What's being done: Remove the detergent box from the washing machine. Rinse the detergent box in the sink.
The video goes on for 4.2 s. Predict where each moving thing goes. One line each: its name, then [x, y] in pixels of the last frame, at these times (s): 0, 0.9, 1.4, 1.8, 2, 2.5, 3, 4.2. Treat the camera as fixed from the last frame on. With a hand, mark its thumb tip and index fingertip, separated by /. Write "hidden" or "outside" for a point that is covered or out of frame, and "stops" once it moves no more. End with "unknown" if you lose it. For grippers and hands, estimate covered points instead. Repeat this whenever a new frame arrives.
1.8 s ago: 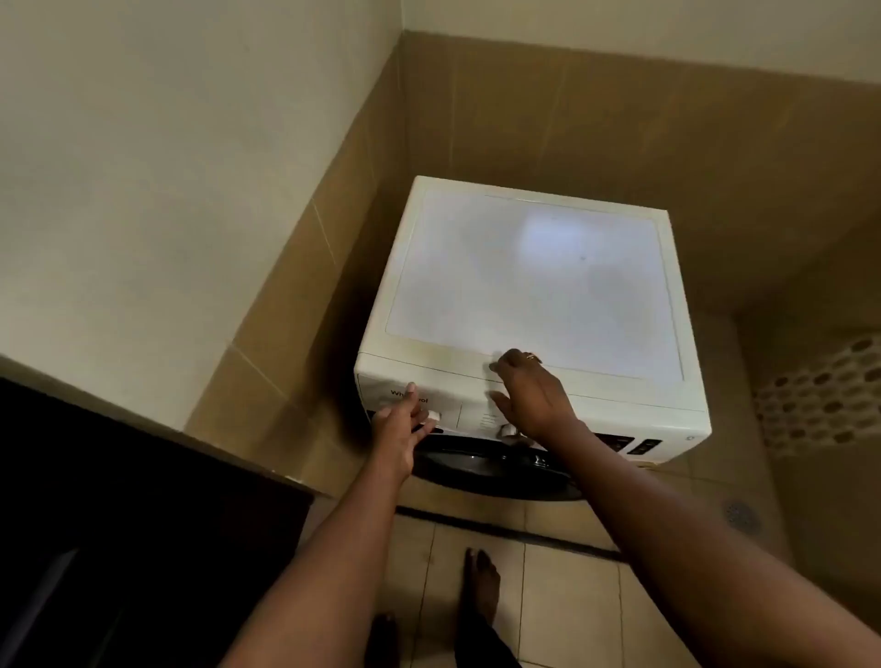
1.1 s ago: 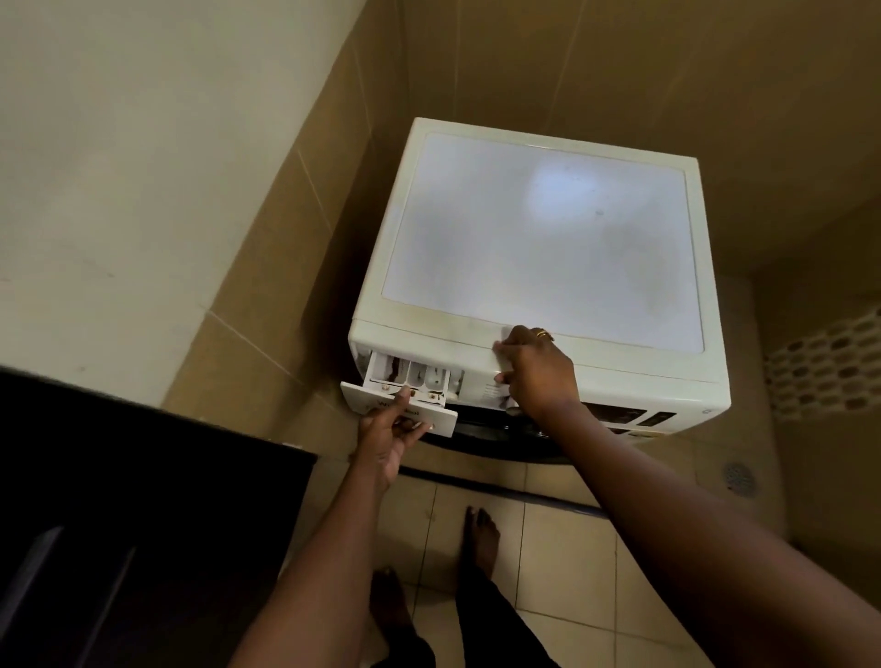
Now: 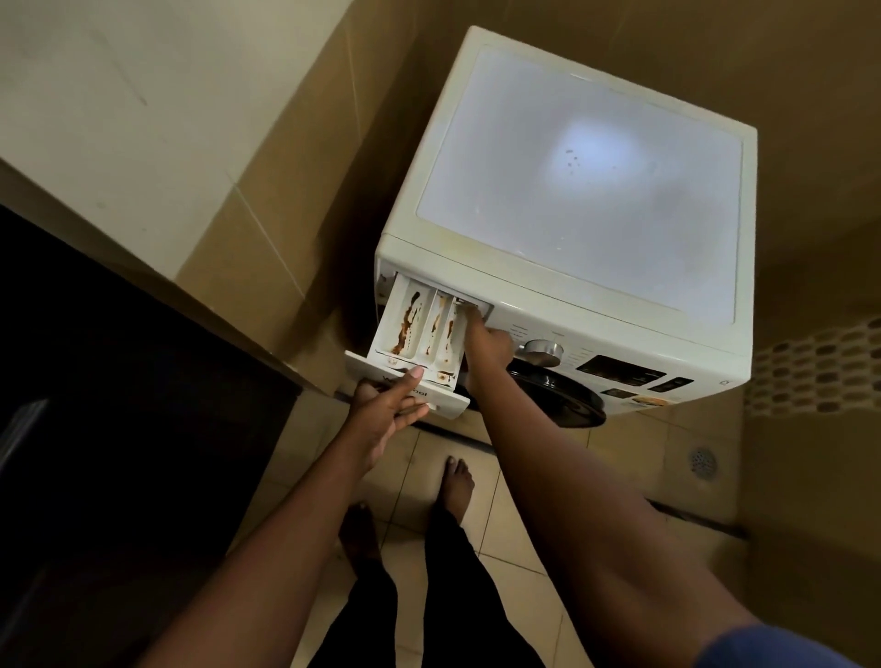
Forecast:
white detergent drawer: [420, 339] [385, 384] [468, 379] [722, 469] outside outside outside outside
left hand: [421, 375]/[408, 373] [351, 470]/[353, 454] [392, 429]/[400, 397] [731, 499]/[706, 458] outside outside outside outside
right hand: [466, 305]/[464, 334] [420, 379]/[417, 399] [579, 425]/[557, 429] [877, 613]/[824, 602] outside outside outside outside

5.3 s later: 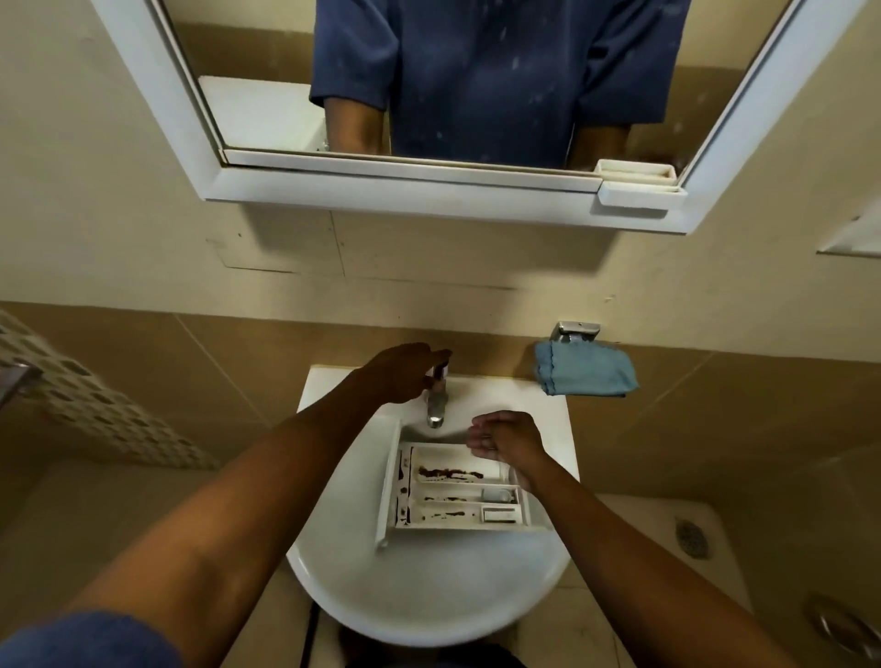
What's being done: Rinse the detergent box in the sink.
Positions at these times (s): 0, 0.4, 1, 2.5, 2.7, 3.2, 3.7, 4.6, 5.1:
left hand: [433, 379]/[448, 345] [433, 378]/[446, 351] [445, 381]/[444, 354] [451, 379]/[436, 356] [451, 379]/[435, 356] [433, 370]/[423, 340] [377, 431]/[375, 430] [398, 493]/[392, 460] [398, 495]/[389, 458]
right hand: [484, 430]/[474, 431] [473, 432]/[461, 430] [469, 436]/[449, 438] [467, 439]/[461, 438] [464, 433]/[458, 435] [442, 422]/[436, 420] [475, 430]/[465, 429] [407, 456]/[398, 443] [409, 459]/[389, 448]

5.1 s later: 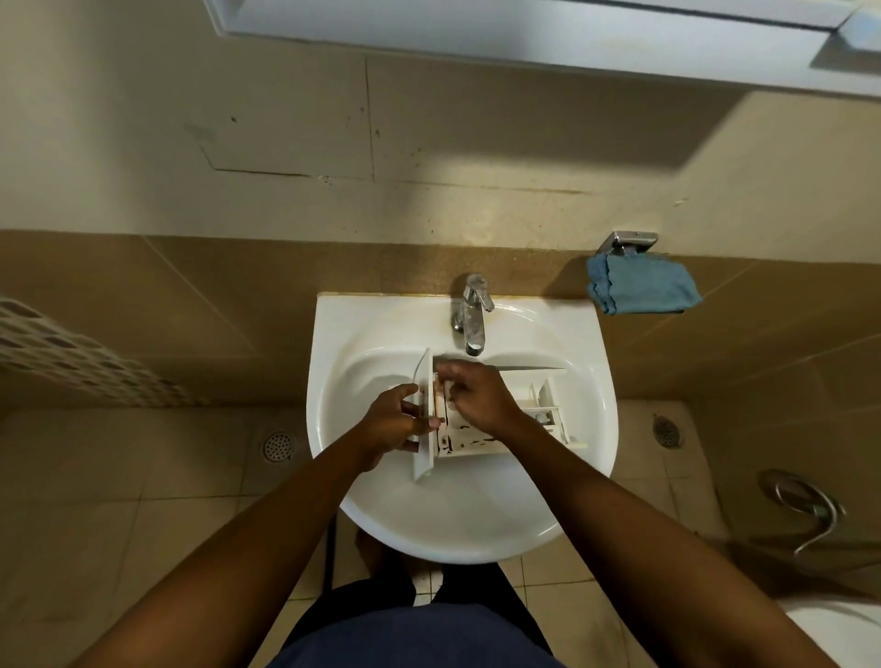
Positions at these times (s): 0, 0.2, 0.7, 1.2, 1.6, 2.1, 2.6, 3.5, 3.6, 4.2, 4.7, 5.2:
right hand: [452, 392]/[428, 381] [464, 443]/[443, 415] [468, 447]/[449, 422] [467, 436]/[450, 416] [461, 452]/[450, 445] [482, 340]/[467, 333] [450, 405]/[439, 413] [454, 475]/[444, 436] [461, 498]/[450, 458] [450, 445]/[442, 406] [451, 428]/[444, 392] [458, 446]/[447, 419]

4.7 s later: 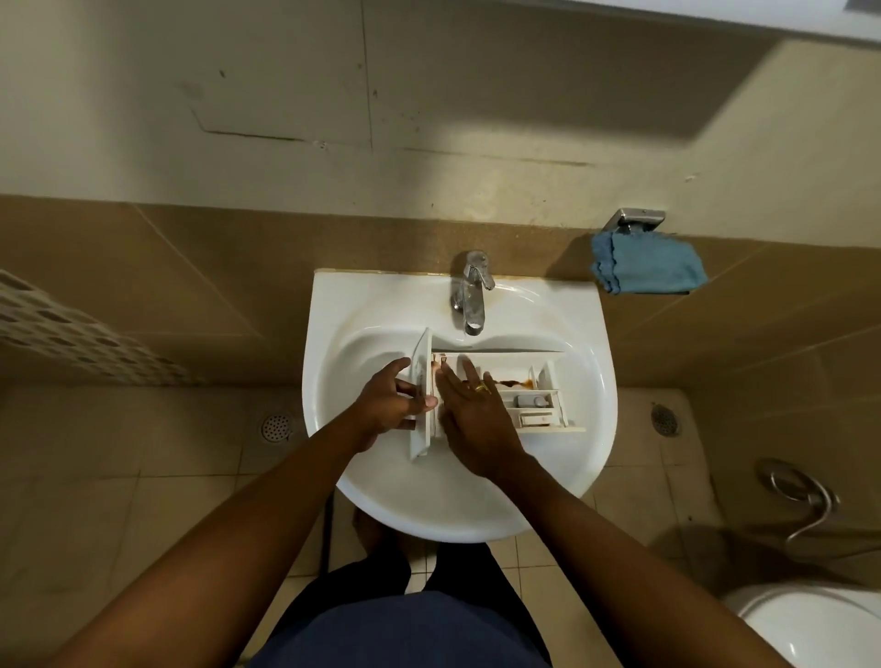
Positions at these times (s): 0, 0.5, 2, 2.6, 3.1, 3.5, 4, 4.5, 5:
right hand: [448, 409]/[442, 372] [455, 427]/[444, 400] [439, 398]/[439, 368] [453, 444]/[444, 412] [469, 320]/[460, 321] [476, 322]/[453, 320] [452, 393]/[436, 405] [456, 408]/[439, 419] [461, 430]/[441, 418]

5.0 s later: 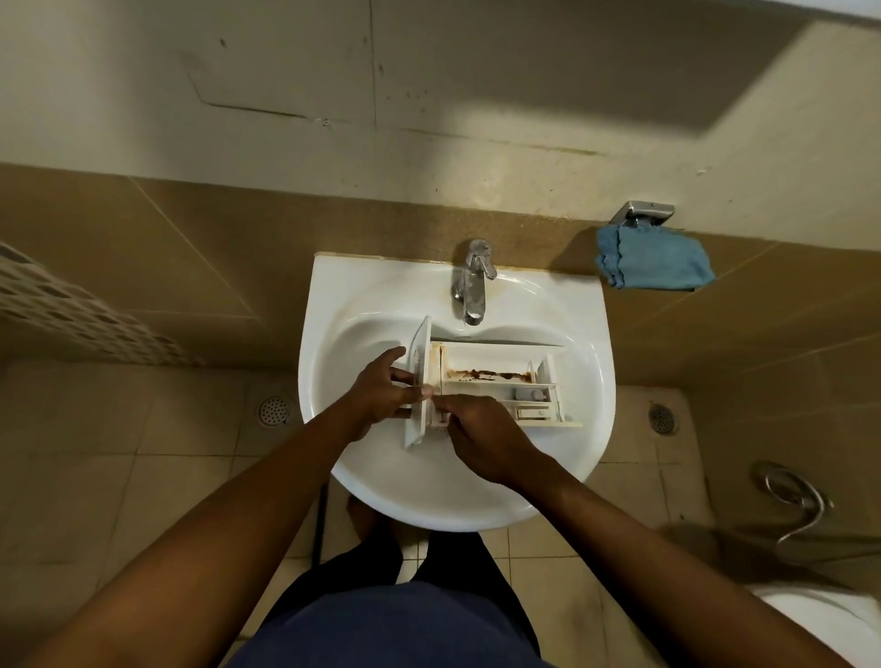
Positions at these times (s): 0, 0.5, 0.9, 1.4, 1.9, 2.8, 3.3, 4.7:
left hand: [434, 392]/[406, 350] [433, 392]/[406, 351] [433, 392]/[406, 351] [434, 390]/[407, 350] [434, 390]/[406, 348] [431, 389]/[418, 364] stops
right hand: [456, 418]/[437, 406] [444, 419]/[435, 381] [442, 434]/[436, 390] [440, 400]/[441, 361] [445, 396]/[441, 361] [477, 303]/[452, 302] [441, 394]/[433, 419] [441, 451]/[436, 409]

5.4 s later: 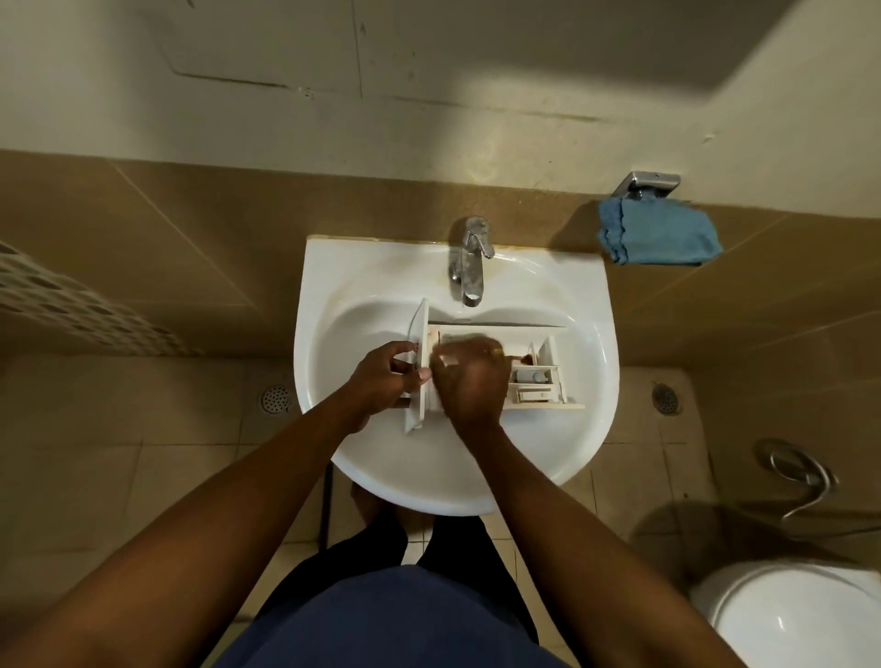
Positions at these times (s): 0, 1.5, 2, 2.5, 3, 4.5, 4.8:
right hand: [438, 351]/[441, 346] [460, 323]/[466, 329] [478, 298]/[451, 297] [460, 312]/[443, 313] [472, 319]/[448, 307] [439, 379]/[423, 363] [467, 300]/[450, 298]

